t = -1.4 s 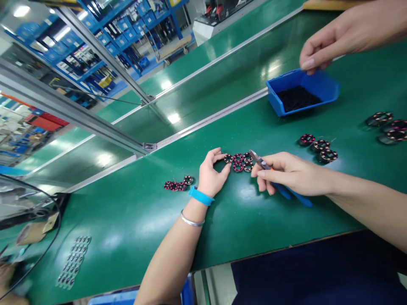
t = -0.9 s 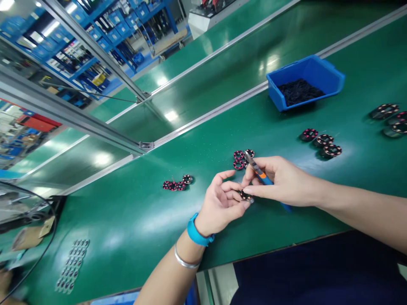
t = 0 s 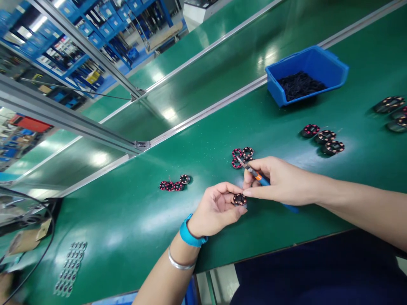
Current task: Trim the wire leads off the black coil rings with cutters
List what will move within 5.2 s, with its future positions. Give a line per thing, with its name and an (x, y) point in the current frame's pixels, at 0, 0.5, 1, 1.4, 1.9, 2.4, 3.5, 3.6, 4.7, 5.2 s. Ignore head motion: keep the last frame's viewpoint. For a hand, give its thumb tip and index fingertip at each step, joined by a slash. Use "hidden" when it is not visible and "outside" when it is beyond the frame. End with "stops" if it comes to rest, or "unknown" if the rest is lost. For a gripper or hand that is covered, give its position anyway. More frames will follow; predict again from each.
blue-handled wire cutters: (256, 175) (261, 164) (272, 192) (273, 195) (274, 196) (274, 196) (268, 191) (269, 183) (264, 186) (270, 193)
black coil ring with copper windings: (239, 199) (252, 215) (239, 207) (238, 206) (239, 208) (238, 208) (230, 200) (230, 200) (241, 205) (240, 206)
left hand: (251, 212)/(243, 197) (260, 236)/(249, 203) (250, 221)/(244, 199) (250, 220)/(246, 197) (250, 221)/(247, 198) (252, 223)/(249, 198) (243, 218)/(228, 191) (241, 218)/(227, 190) (249, 214)/(249, 196) (250, 215)/(251, 199)
right hand: (245, 192)/(250, 187) (246, 180)/(253, 177) (266, 214)/(280, 211) (270, 217)/(283, 212) (273, 213)/(282, 213) (269, 219)/(283, 214) (252, 197)/(272, 204) (251, 191)/(269, 198) (254, 196)/(270, 202) (258, 200)/(264, 205)

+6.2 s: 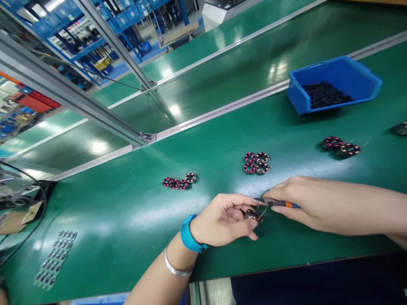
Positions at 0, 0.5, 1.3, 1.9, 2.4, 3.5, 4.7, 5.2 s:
blue-handled wire cutters: (284, 203) (292, 196) (286, 200) (293, 179) (294, 178) (277, 187) (284, 160) (287, 197)
black coil ring with copper windings: (253, 215) (248, 208) (248, 210) (216, 188) (199, 178) stops
black coil ring with pink windings: (249, 168) (249, 168) (249, 168) (249, 168) (247, 169) (262, 202) (265, 212) (252, 210)
left hand: (266, 228)/(267, 211) (260, 222)/(255, 196) (264, 228)/(258, 200) (217, 191)/(220, 180) (251, 177)/(244, 161) (272, 219)/(250, 182) (272, 229)/(256, 189) (264, 223)/(260, 202)
right hand: (269, 209)/(269, 214) (279, 207)/(289, 211) (273, 208)/(292, 221) (276, 189)/(294, 202) (274, 186)/(287, 199) (253, 205)/(256, 197) (261, 168)/(274, 176) (274, 208)/(295, 218)

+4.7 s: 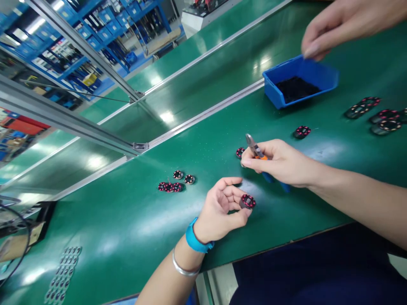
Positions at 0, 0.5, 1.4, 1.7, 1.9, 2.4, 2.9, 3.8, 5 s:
blue-handled wire cutters: (259, 153) (268, 185) (270, 191) (268, 188) (267, 191) (266, 190) (267, 188) (267, 192) (288, 173)
black coil ring with pink windings: (248, 201) (236, 201) (239, 204) (241, 206) (241, 206) (242, 207) (244, 208) (245, 208) (196, 173)
black coil ring with copper windings: (246, 162) (246, 162) (246, 162) (246, 162) (246, 162) (246, 162) (246, 162) (246, 162) (236, 167)
left hand: (256, 215)/(241, 182) (246, 211)/(246, 193) (249, 215)/(249, 196) (253, 219)/(249, 198) (253, 218)/(249, 198) (253, 219)/(250, 199) (253, 221)/(245, 197) (252, 219)/(249, 200) (246, 171)/(237, 165)
right hand: (240, 162)/(253, 168) (257, 197)/(276, 203) (261, 200)/(282, 206) (259, 200)/(279, 205) (258, 202)/(278, 206) (256, 201)/(276, 206) (257, 198)/(277, 203) (258, 201)/(281, 207) (263, 172)/(278, 186)

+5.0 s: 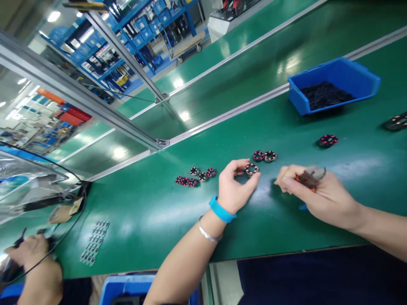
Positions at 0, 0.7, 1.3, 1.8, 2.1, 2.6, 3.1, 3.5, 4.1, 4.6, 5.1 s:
blue-handled wire cutters: (307, 180) (275, 182) (266, 183) (268, 171) (266, 174) (283, 184) (293, 180) (288, 189) (295, 186) (273, 178) (276, 163)
black coil ring with copper windings: (252, 169) (253, 197) (255, 198) (255, 195) (258, 198) (254, 197) (228, 186) (224, 183) (210, 177) stops
black coil ring with pink windings: (259, 156) (259, 156) (259, 156) (259, 156) (259, 156) (259, 156) (259, 156) (259, 156) (255, 165) (253, 188) (254, 195)
left hand: (261, 174)/(252, 168) (259, 210)/(253, 196) (264, 211)/(246, 191) (264, 208)/(247, 189) (266, 212)/(250, 191) (263, 209)/(255, 189) (234, 189)/(233, 183) (227, 186)/(227, 179) (259, 171)/(256, 158) (278, 195)/(247, 188) (274, 200)/(246, 195)
right hand: (280, 176)/(294, 193) (258, 193)/(263, 196) (251, 189)/(261, 196) (249, 181)/(260, 185) (247, 185)/(256, 188) (273, 199)/(288, 205) (283, 193)/(294, 201) (282, 203)/(295, 208) (285, 199)/(300, 206) (255, 189)/(258, 188) (256, 174)/(267, 177)

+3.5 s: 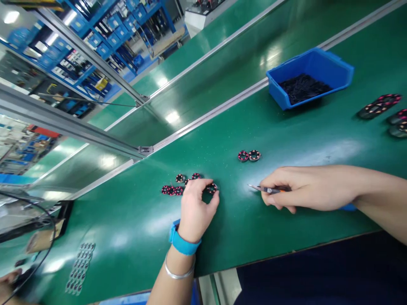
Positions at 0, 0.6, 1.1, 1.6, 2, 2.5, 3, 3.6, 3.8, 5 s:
blue-handled wire cutters: (272, 191) (279, 187) (258, 180) (259, 165) (289, 134) (293, 132) (263, 174) (272, 188) stops
black coil ring with copper windings: (211, 188) (196, 183) stops
black coil ring with pink windings: (243, 156) (240, 166) (238, 193) (240, 200) (213, 186) (204, 179) stops
black coil ring with copper windings: (254, 155) (254, 155) (254, 155) (254, 155) (254, 155) (262, 159) (243, 197) (237, 201) (239, 201) (244, 206)
left hand: (214, 191)/(213, 183) (245, 172)/(241, 159) (263, 198)/(233, 192) (260, 203)/(233, 199) (222, 185)/(217, 179) (273, 161)/(261, 160) (256, 205)/(253, 190) (254, 209)/(248, 194) (256, 211)/(249, 194) (260, 218)/(244, 202)
right hand: (267, 206)/(280, 209) (270, 202)/(285, 207) (240, 194)/(244, 190) (239, 178)/(252, 179) (264, 140)/(266, 146) (268, 138)/(275, 145) (248, 187)/(271, 194) (262, 201)/(283, 209) (261, 203)/(282, 209) (263, 206)/(285, 210)

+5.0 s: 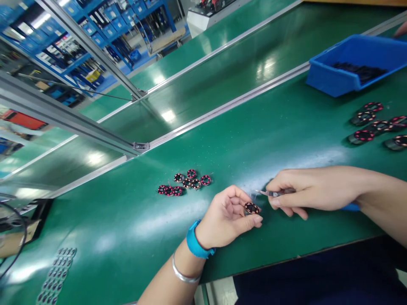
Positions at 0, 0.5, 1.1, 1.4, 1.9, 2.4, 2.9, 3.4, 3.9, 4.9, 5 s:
blue-handled wire cutters: (279, 194) (277, 200) (276, 199) (276, 200) (277, 197) (278, 181) (276, 200) (275, 201) (275, 177) (278, 153) (272, 156)
black coil ring with pink windings: (205, 180) (205, 180) (205, 180) (205, 180) (205, 180) (205, 180) (205, 180) (205, 180) (205, 180) (224, 184) (231, 186)
black coil ring with copper windings: (252, 208) (254, 210) (254, 210) (254, 210) (254, 210) (255, 214) (254, 212) (254, 212) (259, 215) (176, 204) (176, 204)
left hand: (267, 222)/(248, 204) (276, 229)/(248, 207) (272, 224)/(252, 204) (274, 225)/(254, 205) (276, 229)/(254, 204) (279, 230)/(253, 204) (279, 228)/(251, 205) (279, 228)/(252, 205) (276, 226)/(262, 210) (230, 186)/(226, 178) (244, 190)/(234, 182)
right hand: (269, 209)/(290, 214) (272, 214)/(296, 220) (272, 213)/(296, 219) (272, 212)/(296, 218) (271, 210)/(293, 217) (265, 196)/(290, 204) (266, 212)/(293, 222) (264, 213)/(289, 221) (261, 190)/(285, 201) (261, 151)/(256, 162) (255, 163)/(252, 168)

